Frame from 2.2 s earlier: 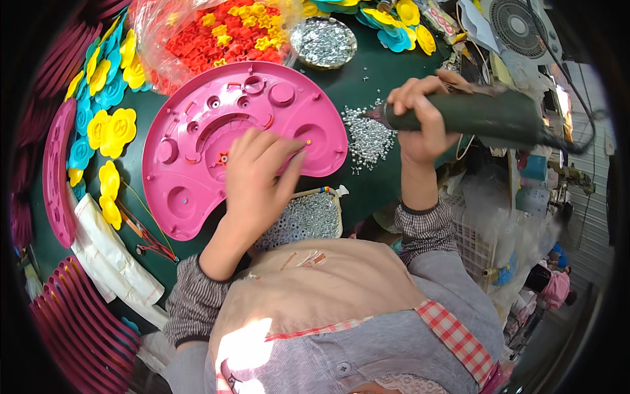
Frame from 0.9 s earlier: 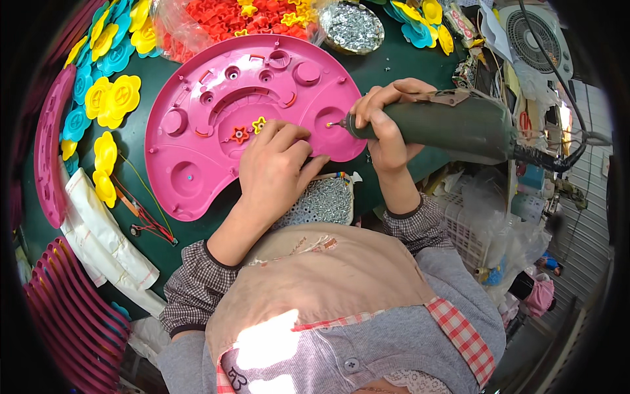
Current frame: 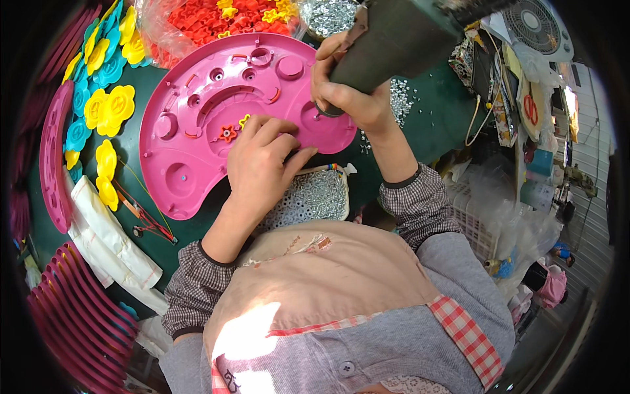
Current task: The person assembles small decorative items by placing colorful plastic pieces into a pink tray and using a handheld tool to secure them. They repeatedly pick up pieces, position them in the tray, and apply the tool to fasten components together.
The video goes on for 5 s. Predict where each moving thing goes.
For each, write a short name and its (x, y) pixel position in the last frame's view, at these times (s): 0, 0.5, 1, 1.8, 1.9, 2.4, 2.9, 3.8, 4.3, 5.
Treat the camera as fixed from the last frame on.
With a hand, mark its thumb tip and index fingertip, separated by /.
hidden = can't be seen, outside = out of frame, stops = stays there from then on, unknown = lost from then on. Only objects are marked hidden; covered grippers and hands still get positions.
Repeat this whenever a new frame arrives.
green electric screwdriver: (384, 47) (438, 59) (489, 121) (302, 130) (260, 138) (198, 136) (177, 111) (419, 204) (382, 178) (404, 138)
orange circuit board with wires: (126, 202) (126, 202) (126, 202) (126, 202) (126, 202) (126, 202) (126, 202) (126, 202) (130, 187) (140, 154)
left hand: (309, 151)/(292, 147) (307, 149)/(296, 135) (354, 102)/(346, 90) (225, 186)/(156, 166) (226, 188)/(161, 169) (226, 184)/(158, 171) (224, 181)/(154, 169) (296, 194)/(292, 187) (130, 198)/(126, 207) (143, 162)/(138, 151)
right hand: (317, 86)/(319, 51) (380, 54)/(405, 29) (451, 98)/(486, 59) (238, 141)/(257, 40) (200, 156)/(205, 66) (163, 175)/(147, 126) (161, 171)/(131, 147) (360, 214)/(385, 147) (338, 188)/(352, 104) (336, 140)/(364, 64)

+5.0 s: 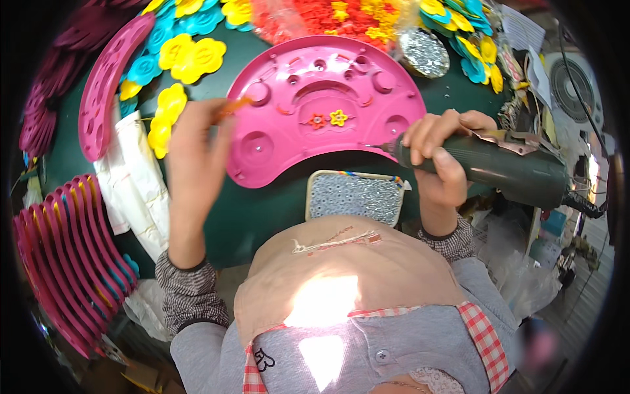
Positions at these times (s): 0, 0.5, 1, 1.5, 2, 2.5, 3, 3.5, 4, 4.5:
green electric screwdriver: (484, 164) (468, 132) (454, 104) (476, 212) (487, 203) (468, 150) (433, 107) (470, 158) (452, 169) (395, 76)
orange circuit board with wires: (234, 106) (338, 117) (340, 117) (333, 122) (333, 122) (328, 121) stops
left hand: (227, 117)/(225, 105) (333, 125)/(328, 116) (333, 123)/(331, 114) (356, 195)/(359, 185) (355, 187)/(350, 176) (310, 134)/(302, 127) (309, 128)/(304, 124) (330, 155)/(322, 148) (325, 166)/(313, 158) (289, 164)/(278, 159)
right hand: (438, 153)/(470, 107) (400, 112)/(435, 77) (393, 97)/(409, 62) (414, 216)/(441, 177) (448, 214)/(491, 164) (389, 135)/(424, 79) (352, 103)/(374, 64) (425, 160)/(452, 77) (397, 180)/(423, 94) (318, 94)/(329, 54)

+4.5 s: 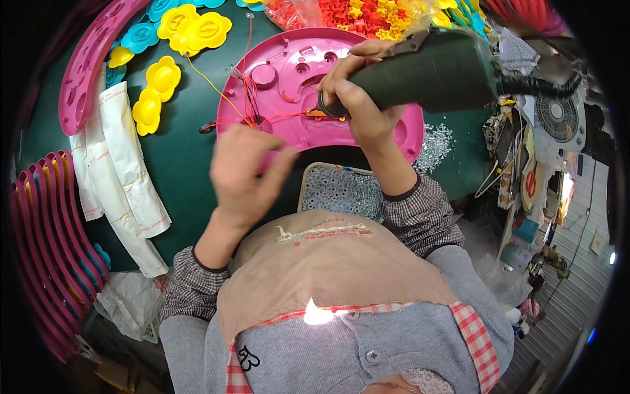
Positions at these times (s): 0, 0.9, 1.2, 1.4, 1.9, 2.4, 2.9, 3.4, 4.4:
green electric screwdriver: (413, 79) (518, 105) (518, 135) (516, 137) (513, 147) (519, 157) (481, 93) (506, 97) (531, 143)
left hand: (291, 151)/(280, 145) (360, 68)/(362, 52) (362, 76)/(369, 65) (365, 77)/(370, 67) (386, 111)/(393, 98) (387, 116)/(384, 95) (363, 102)/(362, 82) (364, 99)/(365, 80) (416, 79)/(414, 69)
right hand: (334, 83)/(354, 46) (487, 70)/(490, 68) (492, 103)/(517, 87) (487, 104)/(511, 92) (487, 128)/(515, 104) (496, 138)/(525, 109) (436, 67)/(458, 52) (471, 66)/(486, 56) (514, 118)/(527, 101)

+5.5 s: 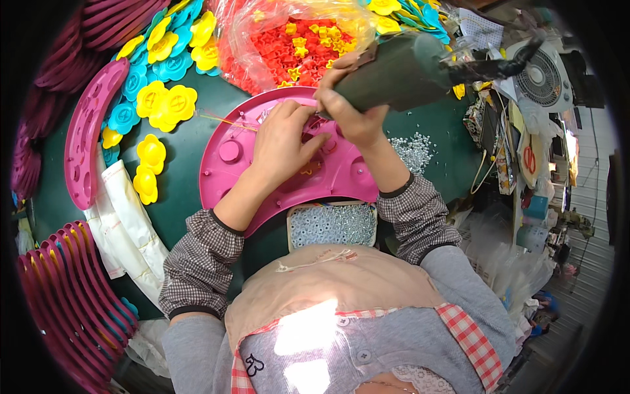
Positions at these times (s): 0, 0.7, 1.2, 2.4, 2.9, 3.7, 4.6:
green electric screwdriver: (392, 79) (374, 114) (455, 95) hidden hidden hidden hidden
left hand: (323, 136)/(314, 114) (291, 126)/(299, 113) (259, 136)/(263, 126) (281, 174)/(281, 165) (287, 131)/(283, 127) (282, 133)/(279, 131) (316, 173)/(318, 147)
right hand: (324, 89)/(346, 62) (296, 112)/(307, 79) (406, 86)/(421, 73) (361, 118)/(358, 114) (314, 113)/(306, 110) (340, 110)/(335, 107) (338, 116)/(340, 108)

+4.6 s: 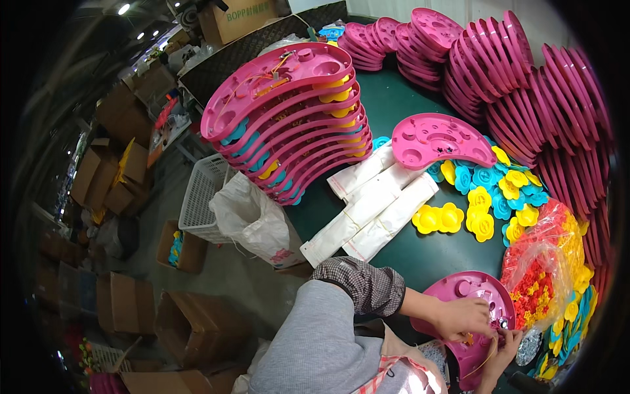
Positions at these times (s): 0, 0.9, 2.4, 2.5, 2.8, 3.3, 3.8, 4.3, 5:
pink crescent tray: (474, 326) (473, 325) (479, 314) (486, 309) (357, 58) (267, 67) stops
orange circuit board with wires: (468, 338) (464, 333) (470, 322) (475, 318) (354, 73) hidden hidden hidden hidden
yellow plastic flower: (450, 218) (450, 218) (450, 218) (450, 218) (450, 218) (450, 218) (459, 209) (455, 233) (428, 282)
blue plastic flower: hidden hidden hidden hidden hidden (513, 239) hidden hidden (504, 249)
left hand: (463, 343)/(483, 336) (414, 346)/(424, 330) (428, 322)/(438, 319) (430, 308)/(438, 307) (293, 124)/(291, 117) (306, 122)/(301, 104) (454, 225)/(467, 207) (454, 231)/(459, 218) (414, 148)/(413, 140)
right hand: (496, 336)/(502, 334) (496, 330)/(500, 329) (525, 373)/(527, 368) (526, 377)/(529, 371) (515, 361)/(515, 356) (505, 335)/(508, 331) (495, 242)/(503, 225) (491, 244)/(502, 221) (505, 261)/(512, 249)

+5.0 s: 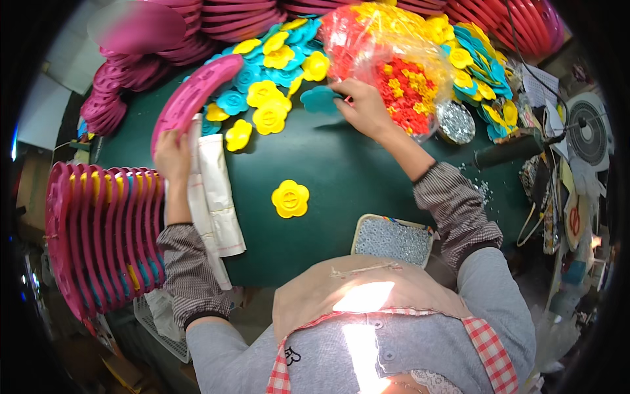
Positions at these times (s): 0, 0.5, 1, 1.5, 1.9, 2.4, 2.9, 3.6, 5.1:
pink crescent tray: (190, 98) (344, 123) (350, 156) (343, 147) (333, 167) (366, 162) stops
blue plastic flower: (320, 99) (396, 190) hidden hidden hidden hidden hidden hidden hidden
small yellow plastic star: hidden hidden hidden hidden hidden hidden (423, 103) (363, 180) (383, 181)
small red plastic star: hidden hidden hidden hidden hidden hidden hidden (350, 181) (367, 184)
left hand: (181, 135)/(176, 131) (275, 188)/(279, 176) (261, 185)/(244, 160) (272, 169)/(252, 138) (279, 201)/(259, 169) (296, 156)/(282, 127) (391, 116)/(393, 109) (339, 189)/(349, 181) (369, 263)/(376, 255)
right hand: (338, 103)/(332, 89) (435, 156)/(421, 134) (401, 179)/(412, 144) (403, 172)/(416, 141) (408, 181)/(413, 149) (425, 147)/(429, 127) (424, 110)/(423, 100) (372, 200)/(372, 184) (391, 186)/(390, 179)

